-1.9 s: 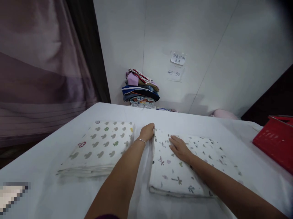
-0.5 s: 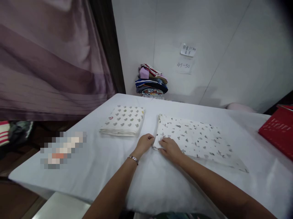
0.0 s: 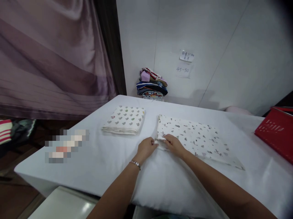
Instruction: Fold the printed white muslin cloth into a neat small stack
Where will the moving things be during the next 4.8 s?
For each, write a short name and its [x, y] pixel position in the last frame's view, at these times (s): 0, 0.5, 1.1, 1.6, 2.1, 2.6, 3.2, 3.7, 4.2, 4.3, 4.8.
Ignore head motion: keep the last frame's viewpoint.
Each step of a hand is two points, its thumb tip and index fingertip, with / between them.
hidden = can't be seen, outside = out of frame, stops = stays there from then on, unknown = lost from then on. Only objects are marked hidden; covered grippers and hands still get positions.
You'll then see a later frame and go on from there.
white muslin cloth with small leafy print: [193, 137] [193, 136] [188, 136] [189, 135] [190, 136] [203, 146] [209, 147] [209, 147] [208, 148] [209, 147] [206, 146]
left hand: [157, 144]/[154, 144] [154, 142]/[156, 141] [157, 141]/[155, 139] [160, 138]/[154, 136] [162, 138]/[157, 140] [182, 159]/[175, 154] [181, 156]/[176, 152] [166, 136]/[165, 134] [165, 130]/[163, 128] [165, 129]/[162, 128] [162, 129]/[162, 129]
right hand: [164, 141]/[161, 141] [163, 150]/[158, 145] [221, 161]/[218, 154] [236, 156]/[238, 160] [231, 153]/[236, 157] [251, 159]/[253, 160] [184, 165]/[180, 153] [187, 164]/[182, 155] [183, 175]/[176, 164] stops

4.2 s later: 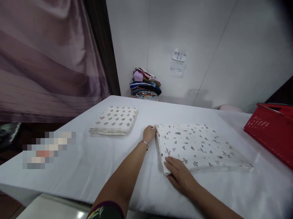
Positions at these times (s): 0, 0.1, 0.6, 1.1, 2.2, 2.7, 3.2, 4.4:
white muslin cloth with small leafy print: [197, 145] [197, 145] [195, 144] [195, 144] [188, 146] [180, 146] [184, 146] [189, 135]
left hand: [155, 129]/[154, 128] [156, 129]/[153, 128] [153, 128]/[154, 128] [154, 127]/[155, 123] [154, 125]/[156, 124] [153, 125]/[156, 124] [159, 123]/[156, 124] [158, 139]/[155, 135]
right hand: [171, 174]/[164, 163] [171, 174]/[164, 163] [170, 173]/[164, 164] [176, 148]/[172, 137] [173, 131]/[172, 124] [203, 124]/[204, 122] [208, 126]/[212, 125] [229, 147]/[231, 146]

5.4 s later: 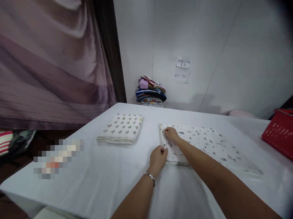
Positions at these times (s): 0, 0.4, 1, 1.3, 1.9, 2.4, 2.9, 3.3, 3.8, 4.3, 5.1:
left hand: [166, 149]/[164, 154] [166, 150]/[164, 155] [166, 151]/[165, 155] [167, 151]/[165, 155] [171, 154]/[170, 159] [160, 149]/[162, 152] [161, 150]/[163, 149] [161, 150]/[163, 148] [168, 155]/[164, 153] [166, 153]/[165, 151] [165, 152]/[163, 150]
right hand: [166, 132]/[164, 134] [164, 130]/[164, 133] [162, 129]/[162, 131] [163, 130]/[162, 131] [167, 146]/[168, 149] [169, 149]/[167, 146] [167, 162]/[166, 155] [170, 156]/[168, 153] [174, 154]/[170, 146] [173, 156]/[169, 149] [173, 160]/[166, 157]

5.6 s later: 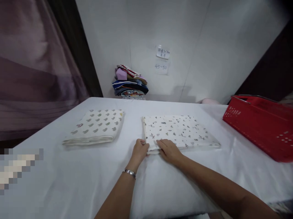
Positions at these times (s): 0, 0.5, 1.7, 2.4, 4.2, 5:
white muslin cloth with small leafy print: [178, 131] [174, 132] [183, 137] [186, 135] [184, 131] [186, 129]
left hand: [148, 144]/[145, 142] [148, 143]/[144, 140] [154, 155]/[152, 152] [154, 157]/[153, 154] stops
right hand: [162, 150]/[156, 143] [213, 148]/[207, 140] [217, 140]/[219, 139] [149, 135]/[149, 129] unknown

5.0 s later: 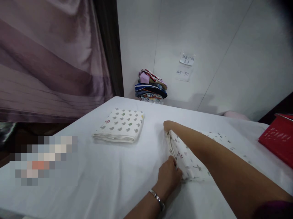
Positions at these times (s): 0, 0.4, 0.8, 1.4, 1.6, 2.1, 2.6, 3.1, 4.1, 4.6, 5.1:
white muslin cloth with small leafy print: [215, 145] [215, 144] [214, 143] [213, 145] [213, 145] [211, 150] [210, 151] [208, 151] [200, 151] [192, 152] [195, 151]
left hand: [176, 171]/[175, 167] [176, 171]/[175, 167] [172, 165]/[171, 162] [168, 164]/[168, 159] [168, 164]/[167, 159] [170, 164]/[169, 160] [169, 163]/[169, 160] [168, 161]/[168, 159] [168, 158]/[167, 159] unknown
right hand: [160, 129]/[160, 127] [166, 132]/[165, 129] [164, 125]/[165, 123] [162, 124]/[163, 123] [166, 125]/[165, 121] [166, 132]/[163, 127] [166, 132]/[163, 128] [166, 143]/[164, 136] [183, 138]/[182, 131] [195, 131]/[196, 127] [211, 135]/[212, 131]

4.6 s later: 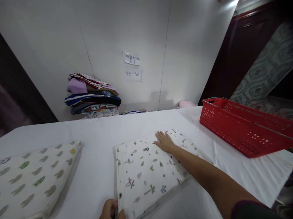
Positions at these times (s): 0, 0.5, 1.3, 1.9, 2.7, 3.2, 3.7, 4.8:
white muslin cloth with small leafy print: [155, 168] [157, 167] [170, 164] [172, 167] [172, 163] stops
right hand: [153, 142]/[154, 134] [169, 137]/[170, 131] [177, 172]/[171, 159] outside/[120, 213] outside outside outside outside

